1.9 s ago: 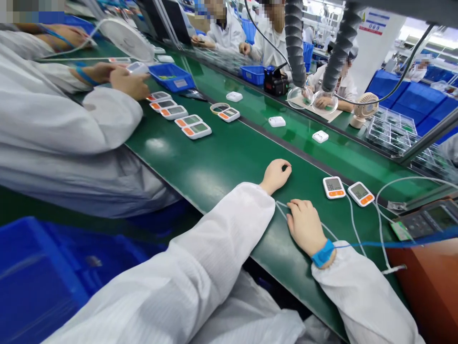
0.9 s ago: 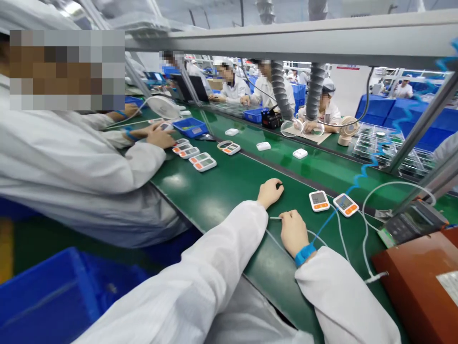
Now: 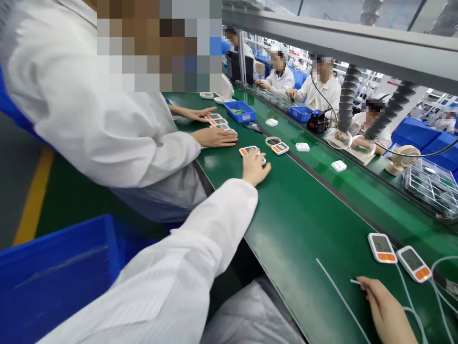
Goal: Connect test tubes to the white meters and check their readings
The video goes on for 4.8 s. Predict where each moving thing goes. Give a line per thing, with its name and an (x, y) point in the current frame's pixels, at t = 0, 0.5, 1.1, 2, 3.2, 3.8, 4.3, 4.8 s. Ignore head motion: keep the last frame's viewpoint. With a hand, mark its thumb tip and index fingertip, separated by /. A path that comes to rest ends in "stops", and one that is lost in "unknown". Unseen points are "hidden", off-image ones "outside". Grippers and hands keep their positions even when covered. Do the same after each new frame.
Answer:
white meter with orange buttons: (258, 160) (271, 172) (374, 265) (372, 269) stops
white meter with orange buttons: (248, 151) (266, 162) (351, 199) stops
translucent air tube: (356, 282) (358, 269) (394, 270) (398, 282) (401, 283) (402, 284) (405, 285) (407, 287)
left hand: (270, 164)/(267, 156) (279, 177)/(270, 163) (388, 260)/(382, 241) (386, 259)/(388, 260) (387, 260)/(388, 261) (387, 264)/(388, 263) (390, 263)/(388, 263) (390, 264)/(383, 261)
right hand: (367, 287)/(356, 281) (364, 275)/(356, 272) (394, 274)/(387, 270) (383, 274)/(383, 277) (387, 277)/(385, 280) (387, 279)/(384, 282) stops

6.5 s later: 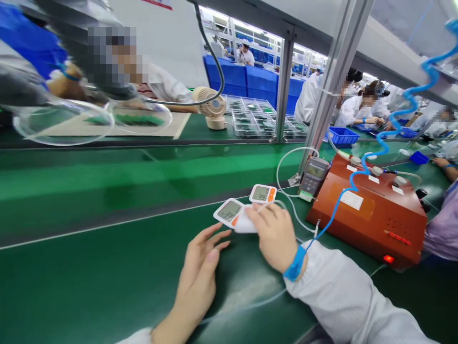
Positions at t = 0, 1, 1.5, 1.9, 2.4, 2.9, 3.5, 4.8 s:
white meter with orange buttons: (246, 220) (280, 216) stops
white meter with orange buttons: outside outside (30, 326) (145, 286) (221, 259) (220, 262) stops
translucent air tube: (282, 204) (295, 231) stops
translucent air tube: (247, 307) (247, 307) (187, 318) (210, 271) (248, 296) (249, 305) (249, 308) (249, 314)
left hand: (215, 247)/(216, 228) (226, 247)/(229, 238) unknown
right hand: (258, 224)/(244, 212) (234, 261)/(243, 256) (213, 310)/(216, 301) (234, 275)/(211, 264) (239, 250)/(232, 251) (238, 258)/(234, 264) (237, 258)/(236, 266) (239, 261)/(237, 268)

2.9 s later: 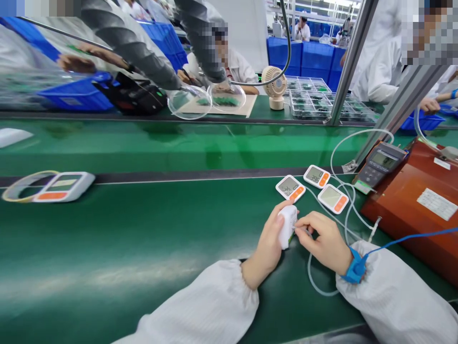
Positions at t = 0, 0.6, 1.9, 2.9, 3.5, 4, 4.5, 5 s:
white meter with orange buttons: (287, 226) (288, 228) (290, 229) (283, 218) (295, 219) stops
left hand: (280, 215)/(291, 204) (284, 216)/(295, 206) (285, 221)/(291, 206) (295, 217)/(287, 196) (300, 230)/(296, 198) stops
right hand: (300, 227)/(296, 232) (299, 227)/(297, 233) (301, 231)/(299, 236) (303, 222)/(303, 203) (305, 219)/(306, 202) (305, 218)/(305, 199) stops

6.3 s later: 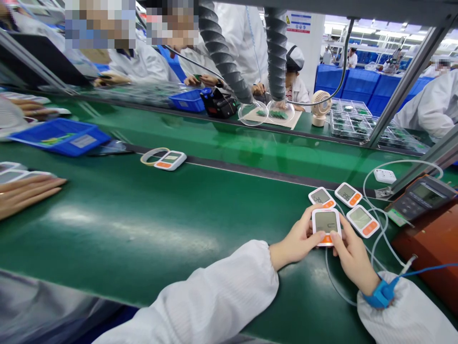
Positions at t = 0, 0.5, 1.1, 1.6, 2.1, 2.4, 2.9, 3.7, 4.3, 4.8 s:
white meter with orange buttons: (362, 222) (362, 222) (362, 219) (334, 229) (336, 236) (337, 237) (333, 233) stops
white meter with orange buttons: (326, 226) (316, 243) (316, 250) (302, 232) stops
translucent air tube: (374, 247) (374, 247) (372, 272) hidden hidden hidden (326, 292) stops
translucent air tube: (331, 280) (328, 290) (324, 292) stops
left hand: (328, 234)/(325, 208) (322, 223)/(325, 222) (327, 234)/(328, 233) (335, 251)/(330, 213) (339, 268)/(330, 210) (337, 262)/(331, 214) (336, 254)/(331, 212) (335, 250)/(330, 209) stops
right hand: (333, 233)/(333, 213) (330, 234)/(325, 224) (350, 222)/(367, 207) (345, 236)/(344, 222) (344, 237)/(345, 219) (343, 240)/(345, 220) (341, 236)/(341, 216) stops

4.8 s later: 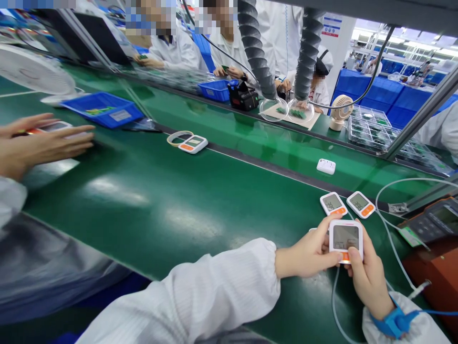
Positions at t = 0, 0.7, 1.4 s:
white meter with orange buttons: (346, 241) (344, 240) (376, 232)
translucent air tube: (333, 298) (334, 297) (371, 272)
left hand: (347, 259)/(345, 216) (344, 255)/(343, 215) (318, 206)/(320, 207)
right hand: (351, 247)/(352, 226) (350, 246)/(355, 221) (383, 230)/(384, 226)

